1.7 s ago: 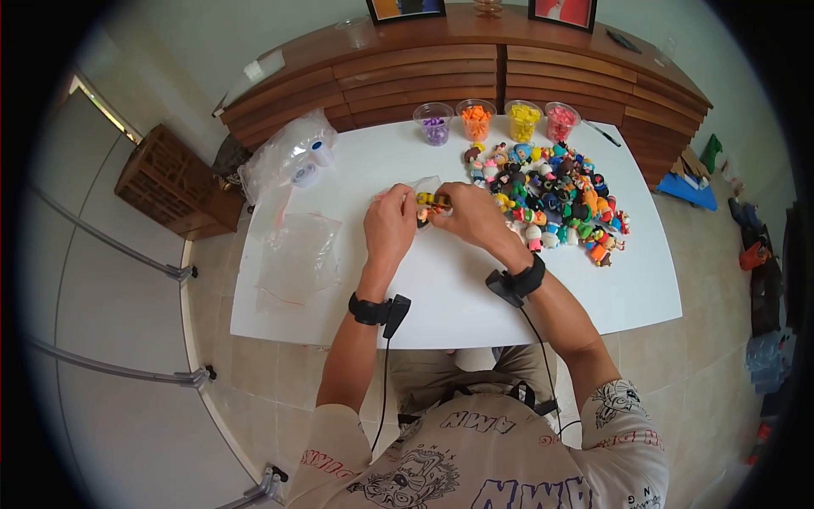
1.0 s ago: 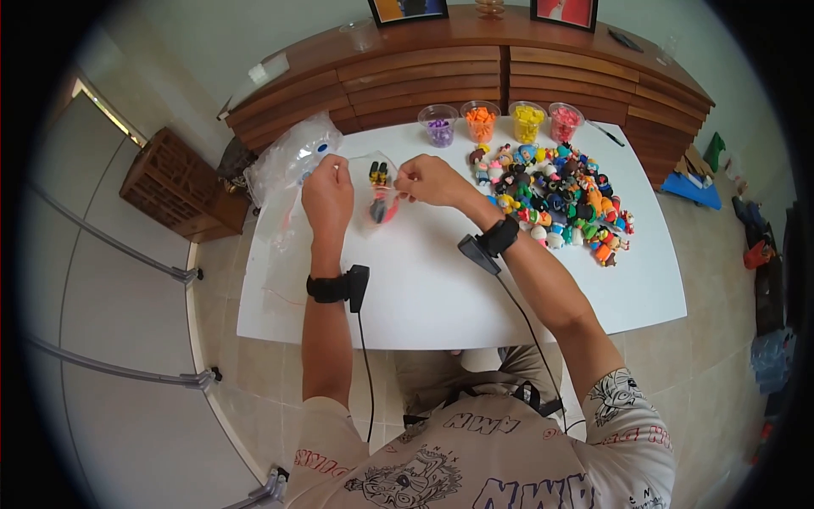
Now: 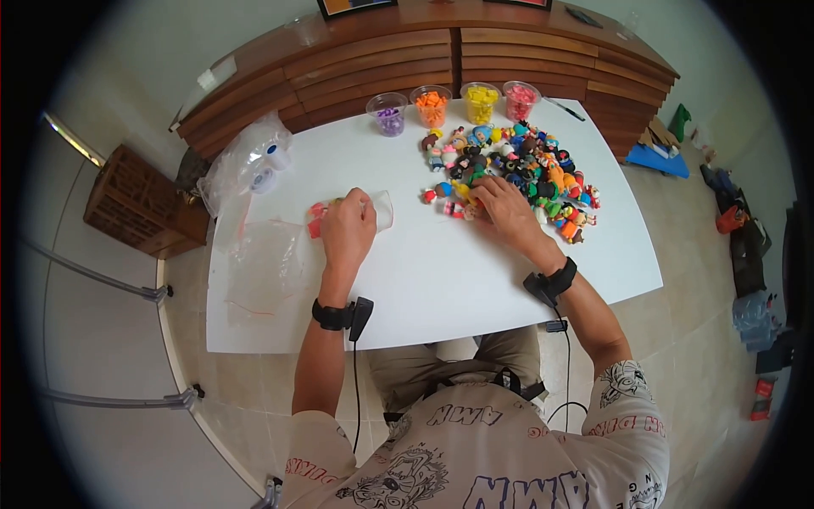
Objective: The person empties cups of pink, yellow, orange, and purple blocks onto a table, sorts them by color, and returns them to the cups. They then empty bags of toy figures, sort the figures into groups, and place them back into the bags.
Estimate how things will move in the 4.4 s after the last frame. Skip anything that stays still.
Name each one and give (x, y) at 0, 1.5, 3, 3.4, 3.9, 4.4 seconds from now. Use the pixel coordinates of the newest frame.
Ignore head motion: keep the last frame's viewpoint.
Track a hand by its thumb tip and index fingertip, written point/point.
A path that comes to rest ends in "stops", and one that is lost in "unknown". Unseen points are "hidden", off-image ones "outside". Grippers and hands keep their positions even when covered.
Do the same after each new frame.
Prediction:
clear zip bag of toy figures: (356, 214) (333, 212) (343, 219) (335, 206) (347, 201) (363, 208)
white, red and yellow toy figure: (468, 204) (363, 204) (358, 219) (335, 210) (354, 206) (373, 207)
left hand: (366, 204)/(364, 204) (347, 206)/(347, 206) (340, 211)/(337, 213) (310, 191)/(309, 195) (309, 181)/(310, 184) (377, 207)/(374, 205)
right hand: (480, 216)/(473, 193) (358, 219)/(361, 208) (373, 223)/(384, 227) (358, 182)/(367, 189) (364, 170)/(371, 182) (414, 185)/(414, 188)

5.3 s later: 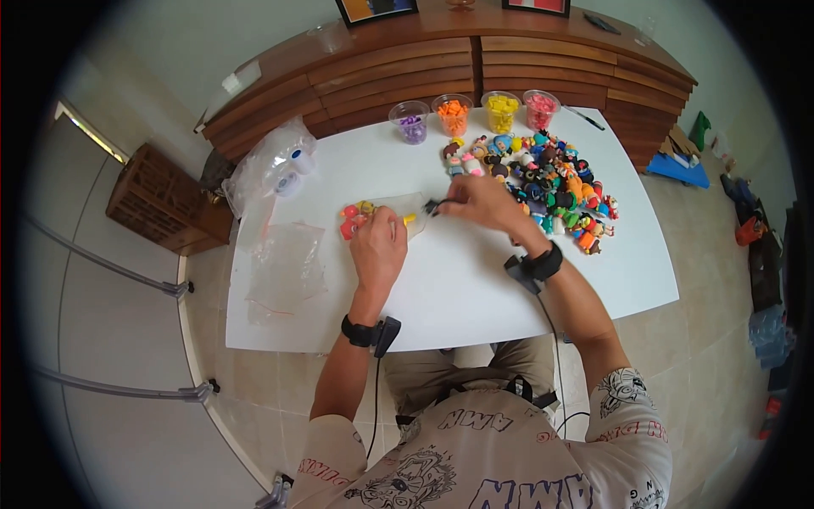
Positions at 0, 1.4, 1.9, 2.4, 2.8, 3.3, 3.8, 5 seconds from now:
clear zip bag of toy figures: (382, 216) (372, 216) (378, 217) (375, 218) (380, 200) (389, 197) (386, 199) (329, 179)
white, red and yellow toy figure: (397, 220) hidden hidden (376, 227) (390, 212) (400, 202) (399, 202) (331, 172)
dark gray toy figure: (432, 206) (390, 205) (398, 208) (383, 207) (377, 199) (383, 195) (381, 197) (312, 175)
left hand: (396, 220)/(392, 222) (399, 226)/(395, 231) (392, 209)/(387, 220) (375, 193)/(375, 198) (345, 193)/(352, 194) (368, 179)/(370, 177) (361, 175)/(363, 178) (341, 201)/(315, 172)
right hand: (442, 212)/(458, 201) (406, 215)/(401, 199) (418, 211)/(421, 199) (410, 219)/(413, 217) (405, 182)/(410, 178) (404, 172)/(410, 168) (394, 173)/(404, 172) (339, 147)/(344, 155)

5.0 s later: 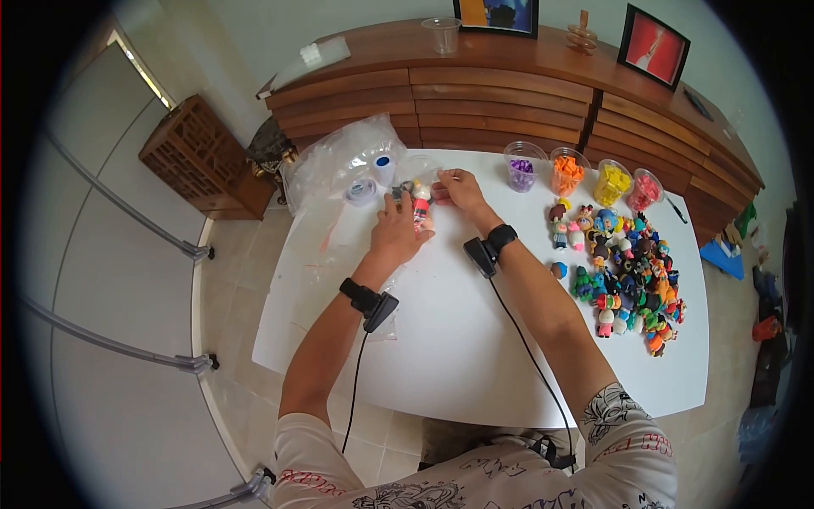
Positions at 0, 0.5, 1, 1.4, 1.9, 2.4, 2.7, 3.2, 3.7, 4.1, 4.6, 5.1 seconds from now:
clear zip bag with red seal: (368, 309) (368, 309) (368, 309) (368, 309) (364, 305) (543, 312) (563, 273) (557, 270) (543, 285) (544, 323) (540, 322) (524, 318)
red and green toy figure: hidden hidden hidden hidden hidden hidden hidden hidden hidden (615, 306) (610, 296) (543, 311)
left hand: (429, 236)/(404, 192) (424, 233)/(405, 191) (393, 243)/(362, 199) (352, 291)/(324, 250) (355, 304)/(351, 300) (510, 334)/(510, 329) (514, 278)/(494, 246) (515, 269)/(515, 267) (492, 258)/(483, 255) (531, 309)/(528, 303) (542, 301)/(535, 298) (530, 298)/(528, 298)
right hand: (437, 170)/(437, 178) (439, 207)/(439, 182) (472, 254)/(471, 215) (550, 311)/(546, 280) (550, 315)/(545, 293) (562, 309)/(549, 290) (590, 276)/(589, 261) (598, 267)/(588, 271) (576, 293)/(567, 289) (561, 312)/(561, 296) (608, 298)/(609, 282) (592, 272)/(595, 248)

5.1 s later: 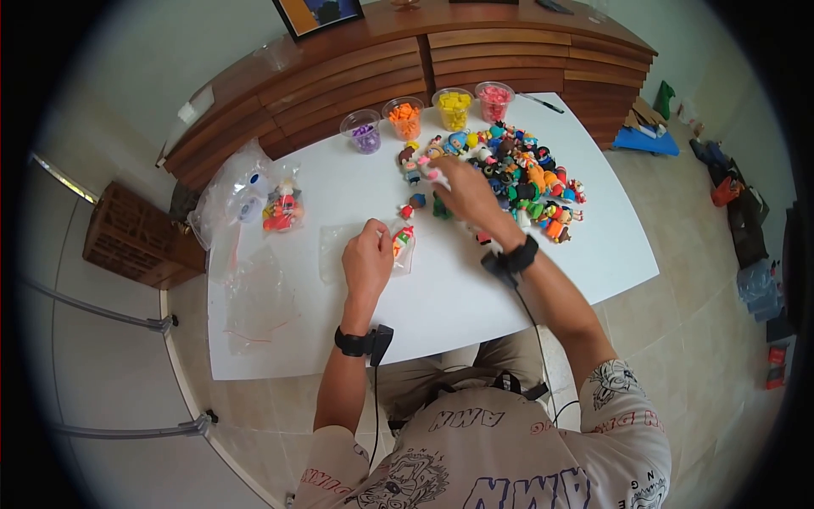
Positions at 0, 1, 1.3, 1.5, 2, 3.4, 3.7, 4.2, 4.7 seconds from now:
clear zip bag with red seal: (371, 251) (370, 250) (369, 251) (367, 252) (362, 256) (349, 242) (300, 228) (355, 228) (358, 214)
red and green toy figure: (402, 241) hidden hidden hidden (389, 246) (355, 241) hidden hidden hidden
pink and white toy figure: (431, 172) (393, 232) (396, 232) (390, 253) (386, 258) (351, 254) hidden hidden hidden
brown and black striped toy figure: hidden (389, 251) (394, 262) (414, 284) (408, 266) (342, 237) (310, 259) hidden hidden
left hand: (383, 234)/(382, 235) (373, 228)/(371, 230) (374, 229)/(372, 233) (376, 229)/(373, 233) (367, 242)/(363, 242) (318, 244)/(311, 252) (259, 226)/(254, 238) (362, 233)/(346, 229) (376, 218)/(353, 212)
right hand: (435, 188)/(429, 167) (402, 247)/(390, 238) (396, 242)/(391, 242) (393, 267)/(393, 257) (406, 280)/(406, 260) (364, 223)/(371, 225) (313, 188)/(322, 186) (484, 185)/(484, 182) (557, 235)/(564, 203)

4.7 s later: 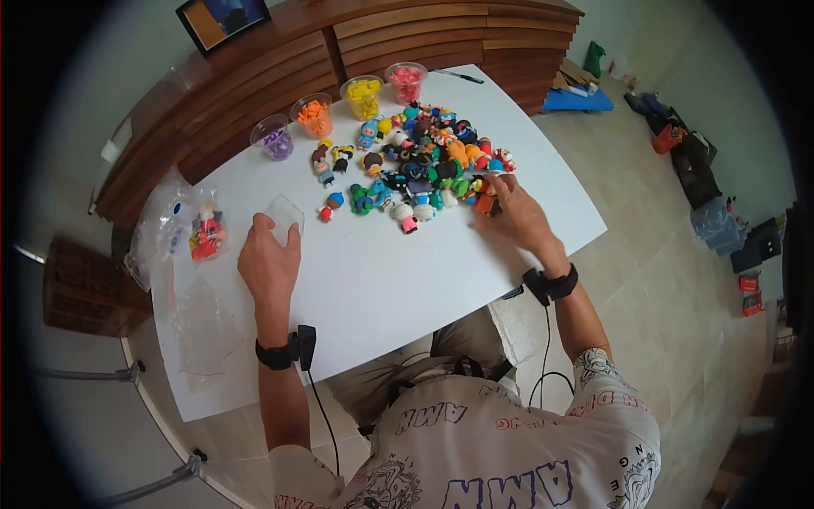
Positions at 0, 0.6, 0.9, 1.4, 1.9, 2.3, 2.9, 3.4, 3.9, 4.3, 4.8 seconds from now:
clear zip bag with red seal: (277, 227) (281, 234) (268, 249) (276, 255) (236, 256) (264, 253) stops
orange toy figure with brown hair: (486, 204) (370, 199) (271, 242) hidden hidden hidden (291, 238) stops
left hand: (292, 228)/(268, 227) (270, 236)/(266, 237) (257, 244)/(254, 247) (247, 256)/(244, 259) (186, 256)/(184, 259) (252, 248)/(240, 245) (446, 191)/(439, 152) (394, 169)/(382, 148) (381, 190)/(372, 158) (503, 237)/(513, 205) (424, 165)/(418, 170)
right hand: (488, 210)/(490, 175) (368, 216)/(368, 189) (280, 247)/(268, 235) (278, 240)/(288, 242) (238, 221)/(247, 224) (304, 225)/(305, 223) (448, 153)/(452, 128) (434, 135)/(433, 125) (483, 148)/(482, 126) (523, 156)/(522, 151) (517, 162)/(513, 165)

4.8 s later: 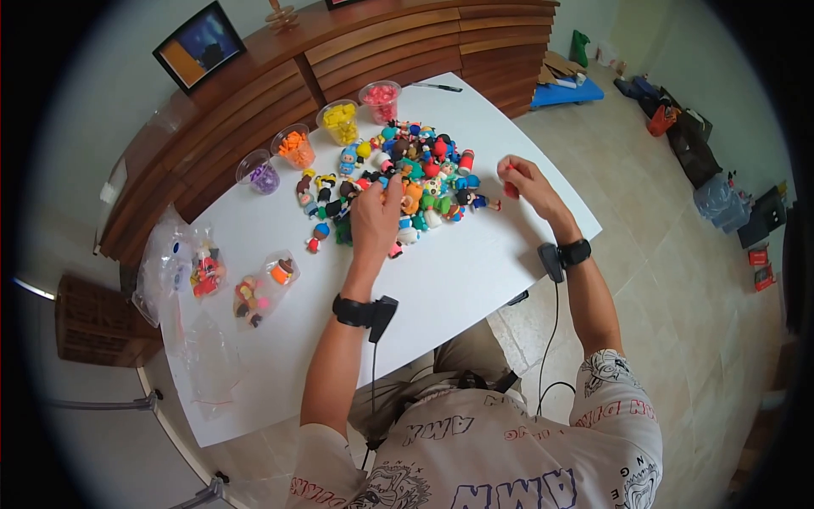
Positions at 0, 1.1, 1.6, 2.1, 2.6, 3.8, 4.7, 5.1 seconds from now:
clear zip bag with red seal: (263, 289) (263, 289) (263, 289) (265, 291) (256, 300) (258, 293) (251, 308) (247, 311)
red toy figure: (511, 186) hidden hidden (292, 286) (248, 287) hidden (269, 304) (288, 295)
light orange toy figure: (411, 197) (364, 178) (351, 206) (272, 285) (261, 304) hidden hidden hidden
left hand: (401, 188)/(397, 193) (349, 192)/(330, 182) (256, 241)/(246, 239) (249, 275)/(246, 279) (234, 277)/(233, 280) (241, 289)/(233, 284) (257, 315)/(252, 318) (261, 322)/(256, 327)
right hand: (498, 173)/(496, 175) (354, 170)/(357, 180) (341, 199)/(344, 213) (264, 282)/(270, 277) (257, 281)/(245, 266) (269, 273)/(273, 271) (283, 286)/(283, 275) (289, 305)/(302, 290)

